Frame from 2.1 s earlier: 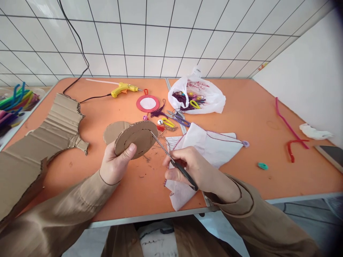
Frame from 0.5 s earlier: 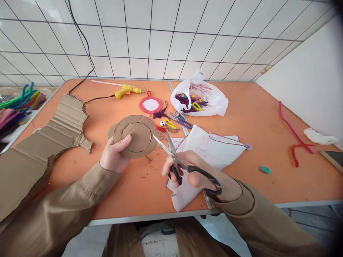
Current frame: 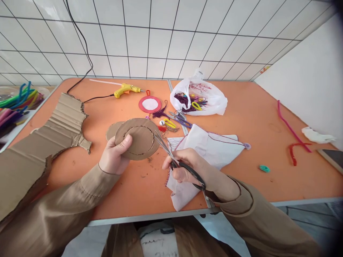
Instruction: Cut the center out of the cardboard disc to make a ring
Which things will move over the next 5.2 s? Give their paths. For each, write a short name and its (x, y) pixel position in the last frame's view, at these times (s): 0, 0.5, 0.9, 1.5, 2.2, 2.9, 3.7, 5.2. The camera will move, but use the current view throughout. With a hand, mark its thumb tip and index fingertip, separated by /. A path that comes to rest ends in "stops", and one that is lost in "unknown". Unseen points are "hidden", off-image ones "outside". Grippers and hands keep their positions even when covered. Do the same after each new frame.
cardboard disc with scored inner circle: (138, 138) (139, 142) (134, 138) (138, 143) (138, 142) (141, 143) (140, 141) (140, 148)
black-handled scissors: (176, 161) (175, 162) (174, 163) (173, 162) (174, 161) (173, 161) (172, 160) (170, 162)
left hand: (133, 133)/(135, 129) (134, 134)/(137, 129) (129, 131)/(130, 127) (137, 140)/(140, 134) (135, 136)/(137, 132) (143, 148)/(146, 136) (142, 146)/(144, 134) (142, 152)/(150, 136)
right hand: (165, 176)/(171, 176) (161, 181)/(170, 173) (162, 179)/(171, 171) (160, 176)/(172, 172) (160, 176)/(171, 171) (159, 173)/(185, 169) (157, 166)/(179, 168) (156, 174)/(179, 171)

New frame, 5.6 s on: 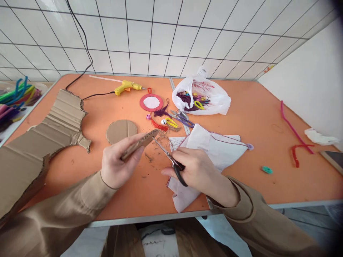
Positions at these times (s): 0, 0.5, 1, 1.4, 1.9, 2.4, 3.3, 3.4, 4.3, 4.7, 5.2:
cardboard disc with scored inner circle: (140, 144) (150, 165) (155, 142) (138, 131) (138, 130) (139, 131) (141, 134) (139, 133) (139, 135) (137, 131) (139, 135)
black-handled scissors: (171, 160) (180, 143) (187, 139) (179, 159) (174, 161) (175, 162) (174, 165) (174, 165) (176, 165) (174, 161) (176, 161)
left hand: (142, 147)/(147, 137) (153, 157)/(155, 149) (156, 144)/(156, 131) (142, 133)/(139, 124) (143, 135)/(140, 125) (145, 141)/(142, 129) (147, 141)/(145, 134) (145, 142)/(145, 133) (148, 144)/(145, 131) (145, 139)/(141, 127) (146, 145)/(145, 135)
right hand: (161, 166)/(180, 170) (171, 152)/(169, 148) (173, 144)/(175, 145) (189, 161)/(169, 176) (178, 161)/(169, 180) (179, 158)/(169, 180) (173, 162)/(169, 183) (171, 165)/(168, 184) (177, 164)/(173, 184) (179, 162)/(172, 180) (179, 159)/(172, 180)

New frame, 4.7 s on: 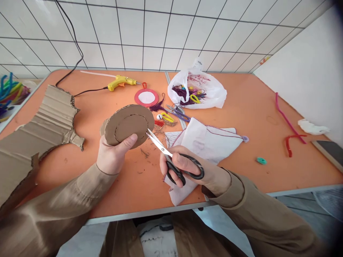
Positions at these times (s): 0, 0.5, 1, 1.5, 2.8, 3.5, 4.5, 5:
left hand: (139, 134)/(134, 122) (140, 140)/(138, 130) (140, 140)/(139, 131) (140, 140)/(140, 134) (141, 139)/(138, 125) (141, 140)/(140, 132) (141, 138)/(138, 129) (140, 136)/(136, 125)
right hand: (172, 156)/(167, 174) (173, 153)/(167, 174) (171, 154)/(167, 172) (168, 158)/(167, 174) (173, 152)/(167, 174) (166, 154)/(164, 174) (162, 159)/(161, 174) (163, 161)/(161, 173)

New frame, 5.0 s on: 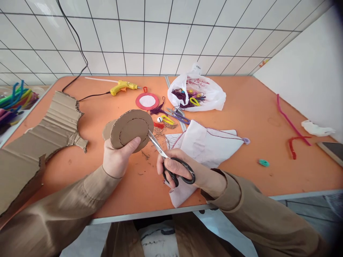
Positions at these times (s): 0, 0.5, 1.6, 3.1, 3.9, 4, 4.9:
cardboard disc with scored inner circle: (132, 131) (131, 129) (126, 130) (132, 136) (131, 133) (131, 134) (132, 139)
black-handled scissors: (166, 158) (166, 157) (167, 158) (167, 157) (166, 157) (166, 158) (170, 145)
left hand: (140, 138)/(136, 128) (131, 131)/(131, 122) (123, 126)/(123, 121) (132, 136)/(136, 129) (129, 127)/(128, 124) (128, 127)/(126, 124) (131, 131)/(131, 128)
right hand: (162, 161)/(160, 174) (166, 158)/(161, 173) (163, 167)/(166, 173) (164, 156)/(165, 174) (162, 158)/(164, 173) (164, 160)/(165, 175) (172, 145)/(160, 157)

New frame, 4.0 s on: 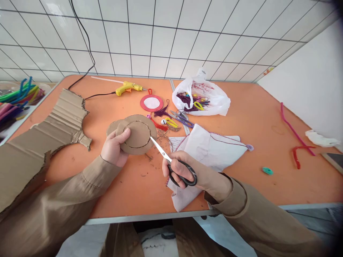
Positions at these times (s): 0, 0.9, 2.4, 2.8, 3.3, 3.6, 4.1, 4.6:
black-handled scissors: (171, 161) (176, 148) (174, 154) (170, 159) (169, 159) (169, 160) (169, 162) (171, 163)
left hand: (133, 127)/(131, 124) (137, 131)/(136, 128) (136, 131)/(133, 124) (137, 131)/(134, 125) (139, 133)/(138, 126) (140, 137)/(140, 128) (143, 139)/(143, 132) (142, 139)/(142, 133)
right hand: (170, 162)/(169, 177) (178, 148)/(165, 159) (180, 153)/(168, 171) (175, 158)/(165, 181) (173, 156)/(164, 179) (174, 157)/(166, 180) (172, 157)/(167, 182) (172, 160)/(170, 184)

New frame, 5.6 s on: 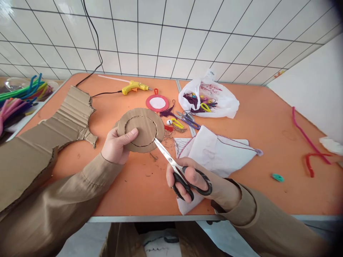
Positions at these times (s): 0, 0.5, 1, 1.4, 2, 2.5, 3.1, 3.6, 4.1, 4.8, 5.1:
cardboard disc with scored inner circle: (141, 130) (151, 145) (158, 141) (141, 128) (146, 130) (146, 133) (146, 133) (145, 131) (143, 127) (139, 127) (159, 147)
black-handled scissors: (176, 168) (190, 144) (189, 147) (177, 164) (176, 160) (179, 162) (181, 162) (180, 165) (178, 162) (181, 159) (189, 150)
left hand: (138, 126)/(137, 122) (154, 142)/(153, 136) (162, 146)/(164, 139) (147, 132)/(145, 125) (153, 140)/(153, 131) (152, 143)/(153, 132) (152, 145)/(152, 134) (152, 141)/(151, 133) (149, 136)/(148, 129) (143, 130)/(143, 123) (160, 153)/(162, 143)
right hand: (189, 170)/(171, 186) (176, 151)/(176, 154) (175, 150)/(179, 156) (190, 165)/(169, 185) (185, 150)/(170, 181) (184, 150)/(174, 184) (184, 156)/(178, 184) (182, 158)/(176, 184) (185, 155)/(174, 180) (195, 166)/(168, 176) (174, 155)/(181, 159)

